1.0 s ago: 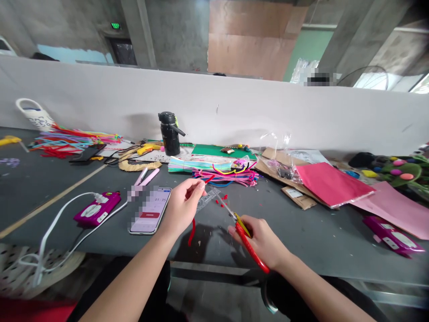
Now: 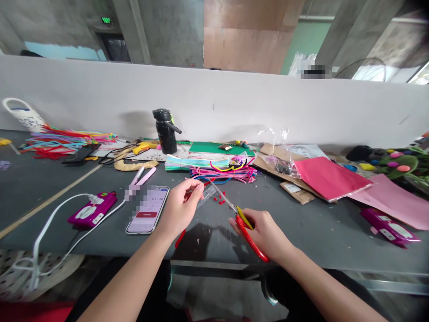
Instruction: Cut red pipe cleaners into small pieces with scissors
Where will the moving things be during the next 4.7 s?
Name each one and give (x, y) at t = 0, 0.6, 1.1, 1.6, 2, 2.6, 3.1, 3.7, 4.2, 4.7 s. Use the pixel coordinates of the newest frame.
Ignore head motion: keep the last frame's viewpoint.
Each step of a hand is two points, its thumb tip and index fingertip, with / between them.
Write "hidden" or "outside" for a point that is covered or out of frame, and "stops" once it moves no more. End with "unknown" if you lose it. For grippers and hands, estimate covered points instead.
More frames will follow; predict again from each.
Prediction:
red pipe cleaner: (183, 232) (180, 233) (188, 193) (188, 224) (208, 188) stops
left hand: (204, 185)/(204, 193) (207, 188)/(206, 195) (205, 187)/(206, 188) (211, 186)/(212, 190) (221, 187)/(221, 189) stops
right hand: (232, 221)/(248, 230) (235, 223)/(248, 230) (231, 225)/(244, 234) (230, 223)/(242, 237) (232, 218)/(249, 232) stops

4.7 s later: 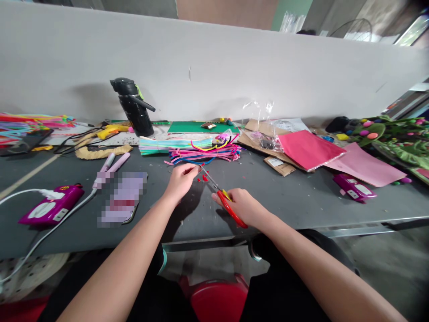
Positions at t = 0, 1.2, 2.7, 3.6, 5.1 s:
scissors with red and yellow handles: (223, 196) (222, 195) (224, 192) (232, 186) (225, 193)
red pipe cleaner: (188, 171) (187, 172) (178, 204) (183, 197) (187, 197)
right hand: (213, 196)/(231, 209) (213, 196)/(230, 209) (210, 196)/(230, 206) (225, 192)/(242, 198) (217, 198)/(235, 205)

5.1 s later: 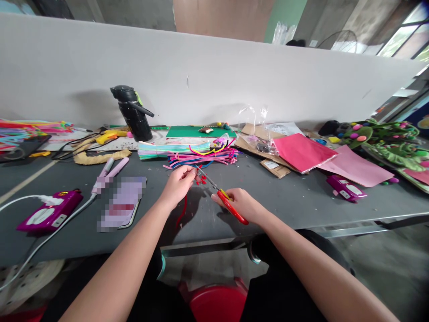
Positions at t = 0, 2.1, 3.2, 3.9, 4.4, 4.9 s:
red pipe cleaner: (186, 200) (183, 204) (182, 175) (179, 207) stops
right hand: (215, 201)/(232, 207) (214, 192)/(227, 206) (216, 203)/(231, 209) (215, 200)/(231, 207) stops

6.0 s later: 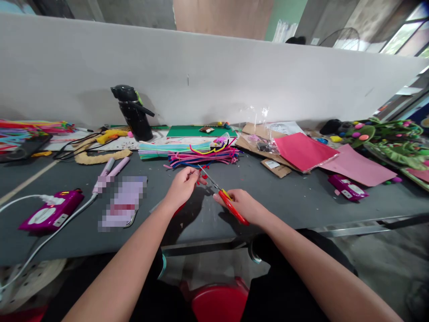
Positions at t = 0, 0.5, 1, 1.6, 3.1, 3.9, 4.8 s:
red pipe cleaner: (182, 207) (181, 207) (181, 207) (180, 208) (159, 198) (161, 193) (184, 169)
left hand: (201, 171)/(201, 176) (200, 170)/(200, 176) (200, 171)/(200, 176) (200, 171)/(200, 176) (197, 172)/(197, 176) (197, 171)/(197, 176) (190, 168)/(192, 171)
right hand: (216, 200)/(232, 207) (216, 199)/(234, 206) (216, 199)/(233, 206) (216, 201)/(233, 207) (212, 199)/(228, 207) (213, 196)/(226, 208) (220, 191)/(227, 206)

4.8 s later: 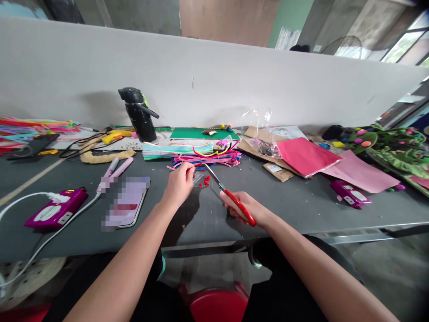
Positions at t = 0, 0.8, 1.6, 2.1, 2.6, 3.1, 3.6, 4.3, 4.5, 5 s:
scissors with red and yellow handles: (229, 194) (225, 195) (237, 195) (235, 197) (235, 198) (236, 194) (232, 194) stops
red pipe cleaner: (188, 171) (191, 175) (200, 181) (199, 182) (200, 184) (196, 201) stops
left hand: (194, 170)/(196, 173) (199, 171)/(201, 176) (198, 179)/(197, 184) (199, 181)/(199, 185) (200, 180)/(200, 184) (202, 174)/(202, 176) stops
right hand: (223, 194)/(229, 209) (217, 196)/(226, 210) (231, 200)/(246, 207) (229, 203)/(245, 209) (229, 205)/(245, 210) (230, 198)/(245, 208) (225, 199)/(242, 208) stops

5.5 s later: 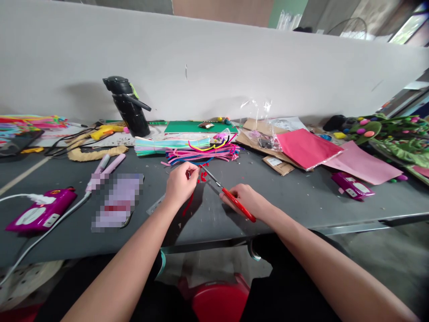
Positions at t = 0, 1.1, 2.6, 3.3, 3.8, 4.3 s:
scissors with red and yellow handles: (227, 193) (234, 185) (235, 184) (232, 205) stops
red pipe cleaner: (191, 198) (183, 172) (196, 173) (181, 174) (185, 192) (189, 194)
left hand: (198, 170)/(198, 173) (188, 173)/(190, 175) (196, 173)/(194, 178) (196, 165)/(195, 171) (200, 165)/(198, 171) (204, 169)/(202, 174)
right hand: (222, 199)/(239, 205) (227, 188)/(240, 199) (228, 188)/(242, 198) (224, 215)/(239, 218) stops

